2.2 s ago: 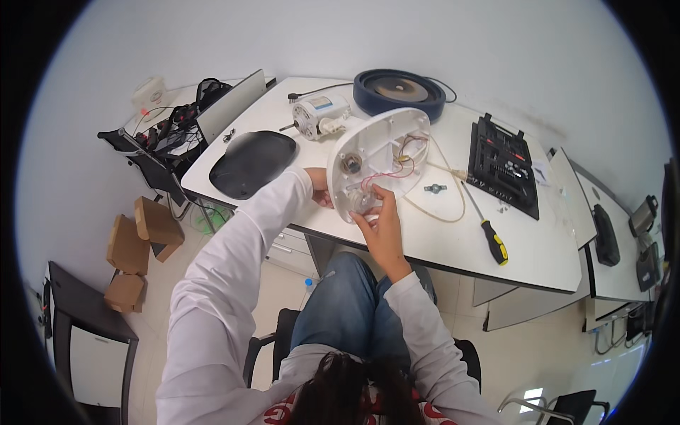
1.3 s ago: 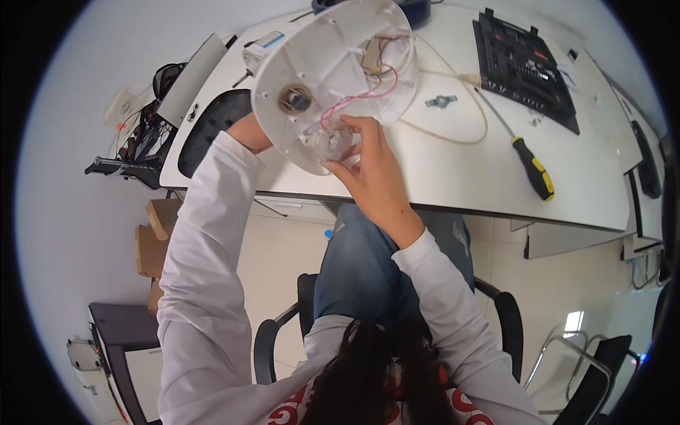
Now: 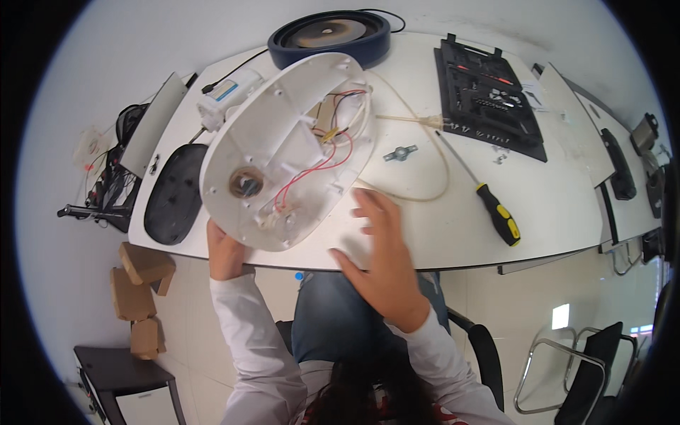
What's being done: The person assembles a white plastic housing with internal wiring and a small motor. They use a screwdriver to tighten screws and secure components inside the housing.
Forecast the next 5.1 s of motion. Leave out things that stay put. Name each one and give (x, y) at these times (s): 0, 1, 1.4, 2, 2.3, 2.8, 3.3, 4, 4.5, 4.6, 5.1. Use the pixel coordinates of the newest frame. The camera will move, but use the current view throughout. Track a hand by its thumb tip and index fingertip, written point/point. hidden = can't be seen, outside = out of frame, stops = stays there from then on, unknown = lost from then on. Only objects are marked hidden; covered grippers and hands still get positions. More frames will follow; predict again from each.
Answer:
white plastic fan base housing: (289, 151) (286, 155) (297, 157) (301, 152) (302, 153) (271, 164) (268, 154) (265, 152) (275, 147) stops
clear plastic timer switch with red wires: (287, 223) (282, 231) (298, 229) (300, 218) (299, 217) (276, 225) (274, 222) (273, 219) (277, 219) stops
small gray winged bracket: (401, 153) (401, 153) (401, 153) (403, 158) (414, 162) (321, 200) (263, 197) (259, 190) (261, 180) stops
left hand: (243, 208)/(244, 195) (256, 226)/(249, 206) (262, 228)/(261, 211) (266, 217)/(266, 199) (267, 217)/(267, 199) (256, 223)/(208, 182) (270, 218)/(213, 182) (263, 206)/(221, 177) (270, 190)/(239, 169) stops
right hand: (341, 250)/(359, 193) (500, 220)/(514, 194) (491, 215)/(502, 187) (414, 169)/(403, 147) (418, 167)/(413, 157) (328, 207)/(318, 183) (284, 200)/(267, 182) (281, 191)/(263, 175) (282, 184)/(264, 159) (279, 184)/(271, 151) (283, 167)/(279, 151)

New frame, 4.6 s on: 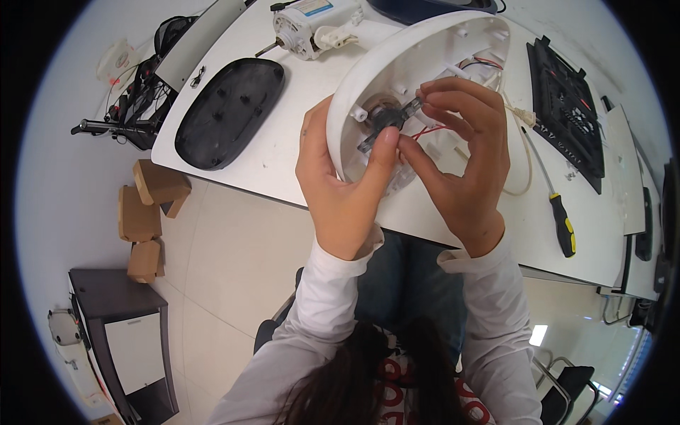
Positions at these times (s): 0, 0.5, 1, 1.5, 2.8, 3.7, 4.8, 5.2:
white plastic fan base housing: (414, 85) (414, 87) (412, 82) (413, 81) (426, 95) (399, 95) (408, 94) (408, 94)
clear plastic timer switch with red wires: (399, 173) (403, 173) (401, 173) (404, 175) (404, 181) (371, 179) (392, 175) (392, 175)
small gray winged bracket: (390, 120) (386, 122) (390, 121) (389, 119) (394, 124) (354, 125) (393, 122) (393, 122)
small silver screw: hidden hidden hidden hidden hidden (564, 177) (465, 290) (462, 264)
left hand: (393, 135)/(354, 98) (394, 135)/(356, 103) (369, 141)/(349, 110) (393, 143)/(350, 110) (395, 205)/(270, 140) (374, 214)/(308, 155) (447, 311)/(438, 279) (447, 272)/(455, 268)
right hand: (408, 132)/(432, 94) (421, 114)/(423, 95) (418, 104)/(414, 94) (412, 100)/(414, 87) (597, 237)/(609, 225) (568, 185)/(569, 179) (472, 293)/(484, 291) (468, 288)/(481, 267)

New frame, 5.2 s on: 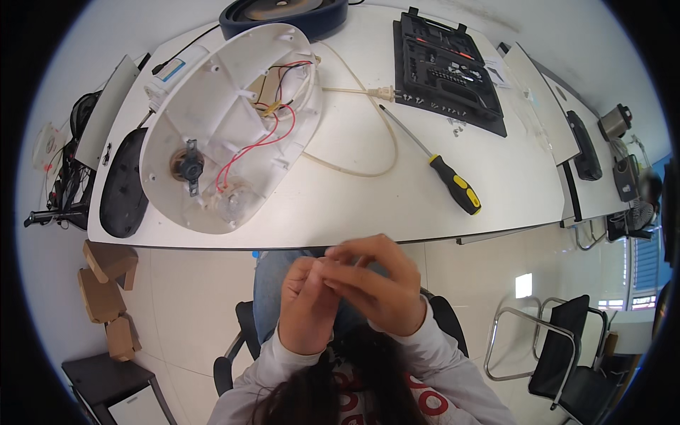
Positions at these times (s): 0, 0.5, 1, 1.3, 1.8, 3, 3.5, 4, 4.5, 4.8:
black and yellow screwdriver: (445, 173) (445, 173) (445, 173) (445, 173) (445, 173) (445, 173) (457, 176) (541, 244) (529, 248) (525, 245)
small silver screw: (320, 261) (304, 255) hidden hidden hidden hidden hidden hidden hidden hidden
small silver screw: hidden hidden hidden hidden hidden (402, 96) (365, 189) (356, 250) (359, 264) (359, 263)
left hand: (310, 273)/(319, 267) (294, 257)/(302, 253) (454, 144)/(452, 138) (445, 127)/(443, 125) (397, 93)/(395, 85) (400, 87)/(401, 82) (365, 193)/(359, 181) (360, 263)/(352, 240) (364, 274)/(352, 257) (365, 274)/(353, 256)
right hand: (339, 282)/(329, 260) (461, 207)/(478, 181) (452, 200)/(466, 178) stops

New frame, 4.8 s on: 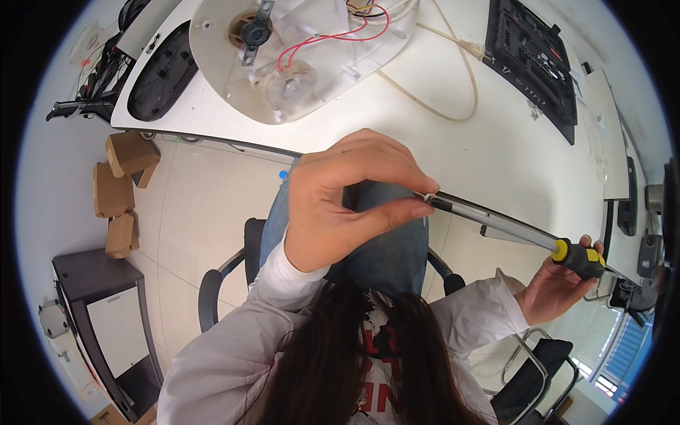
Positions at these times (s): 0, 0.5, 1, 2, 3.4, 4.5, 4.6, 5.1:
white plastic fan base housing: (297, 45) (297, 45) (297, 45) (297, 45) (288, 28) (290, 26) stops
black and yellow screwdriver: (568, 255) (562, 251) (551, 259) (526, 197) (452, 169) (436, 185) (437, 185) (432, 187)
small silver screw: (424, 197) (409, 194) (396, 191) (342, 63) (327, 81) (338, 79) stops
left hand: (423, 212)/(422, 184) (408, 213)/(406, 187) (397, 214)/(390, 187) (239, 119)/(147, 134) (300, 92)/(237, 74) (297, 90)/(232, 75) (296, 91)/(233, 75) (296, 90)/(238, 72)
right hand: (590, 287)/(599, 245) (586, 286)/(594, 242) (568, 297)/(585, 253) (544, 251)/(571, 215) (465, 218)/(493, 193) (428, 249)/(465, 202) (431, 250)/(466, 206) (418, 261)/(465, 216)

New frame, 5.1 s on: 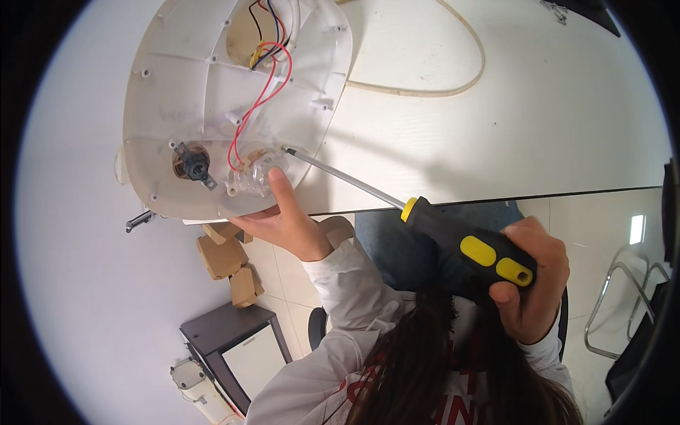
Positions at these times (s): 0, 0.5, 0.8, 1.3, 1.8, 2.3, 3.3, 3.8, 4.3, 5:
black and yellow screwdriver: (438, 225) (434, 230) (427, 244) (424, 247) (424, 243) (428, 235) (427, 232) (420, 241) stops
right hand: (456, 304)/(509, 233) (459, 298)/(500, 235) (454, 305)/(493, 255) (449, 318)/(504, 259) (448, 323)/(505, 258) (457, 296)/(494, 241) (461, 289)/(498, 236) (445, 311)/(485, 245) (440, 314)/(488, 244) (442, 317)/(490, 248)

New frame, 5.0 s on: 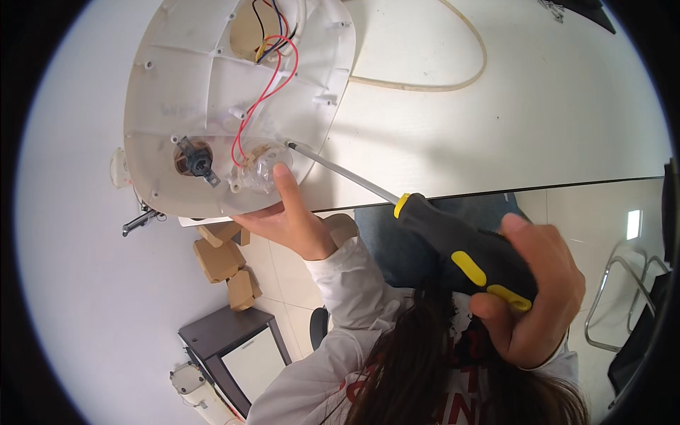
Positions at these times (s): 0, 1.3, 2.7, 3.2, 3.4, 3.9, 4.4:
black and yellow screwdriver: (431, 226) (414, 245) (432, 219) (426, 222) (431, 222) (425, 230) (436, 218)
right hand: (458, 305)/(504, 232) (431, 331)/(493, 258) (446, 289)/(515, 209) (448, 289)/(511, 211) (446, 293)/(506, 205) (445, 294)/(501, 227) (456, 276)/(509, 206)

